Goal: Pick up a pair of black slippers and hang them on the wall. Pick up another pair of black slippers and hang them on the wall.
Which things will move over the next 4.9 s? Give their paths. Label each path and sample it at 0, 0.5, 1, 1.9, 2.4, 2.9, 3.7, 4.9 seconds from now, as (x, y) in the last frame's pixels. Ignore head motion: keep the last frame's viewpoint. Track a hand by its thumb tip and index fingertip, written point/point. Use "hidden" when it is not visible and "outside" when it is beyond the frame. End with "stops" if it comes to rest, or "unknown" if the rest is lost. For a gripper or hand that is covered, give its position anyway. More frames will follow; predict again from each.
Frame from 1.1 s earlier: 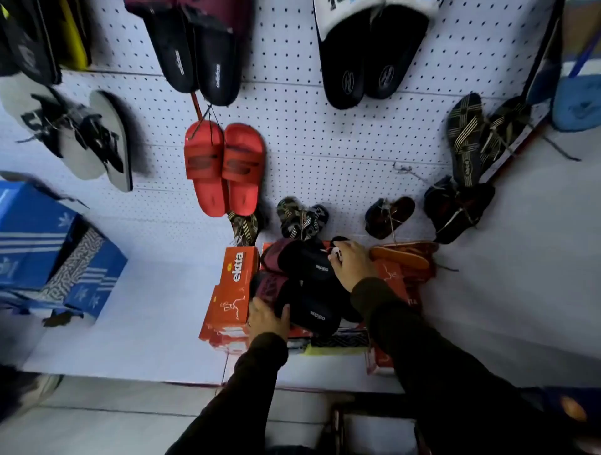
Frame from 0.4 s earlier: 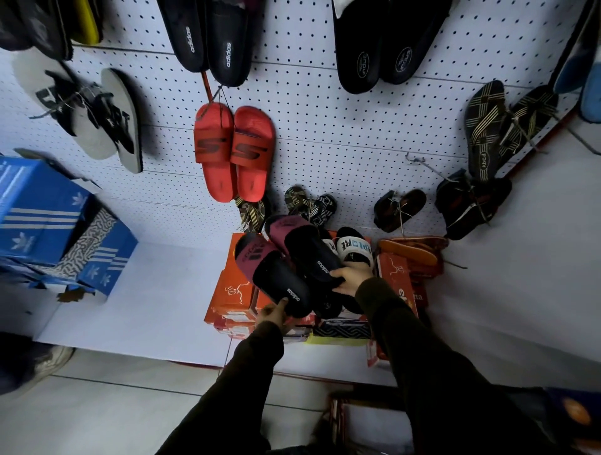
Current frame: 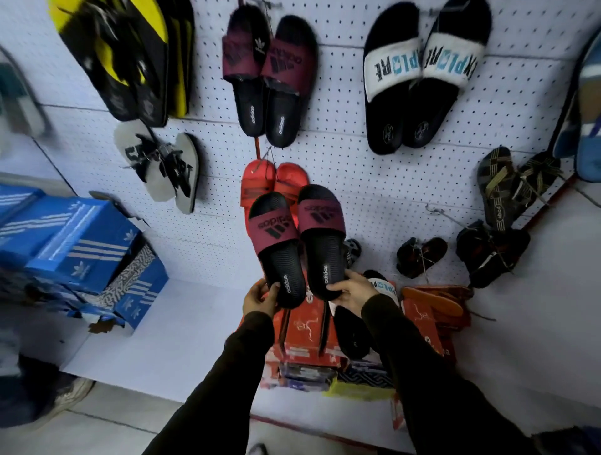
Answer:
pair of black Adidas slides with maroon straps: (299, 244) (258, 157) (241, 33) (256, 93) stops
pair of black slides with white Explore straps: (364, 317) (364, 317) (364, 317) (364, 317) (364, 317) (364, 308) (365, 298) (456, 49)
left hand: (278, 285)/(269, 283) (229, 208)/(221, 202) (192, 87)/(184, 85) (233, 168)/(214, 152) (306, 280)/(301, 273) (348, 333)/(337, 336) (347, 327)/(334, 328) (386, 120)/(377, 114)
right hand: (327, 292)/(327, 272) (291, 206)/(302, 190) (268, 100)/(287, 91) (291, 177)/(297, 169) (356, 285)/(360, 278) (383, 337)/(392, 339) (383, 338)/(384, 337) (468, 143)/(476, 129)

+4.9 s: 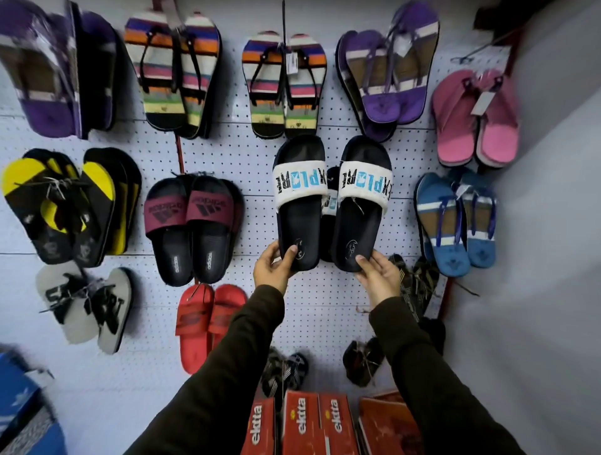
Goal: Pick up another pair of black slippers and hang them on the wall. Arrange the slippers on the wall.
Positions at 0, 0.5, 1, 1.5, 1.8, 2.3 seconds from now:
pair of black slides with white Explore straps: (332, 203) (324, 227) (323, 217) (319, 219) (316, 219) (311, 218)
left hand: (294, 250)/(289, 245) (297, 266)/(291, 263) (327, 240)/(317, 214) (312, 239)/(309, 211) (273, 232)/(269, 205) (178, 242)/(164, 218)
right hand: (357, 261)/(361, 249) (351, 277)/(353, 267) (346, 246)/(346, 210) (342, 240)/(344, 210) (301, 237)/(307, 210) (219, 252)/(203, 213)

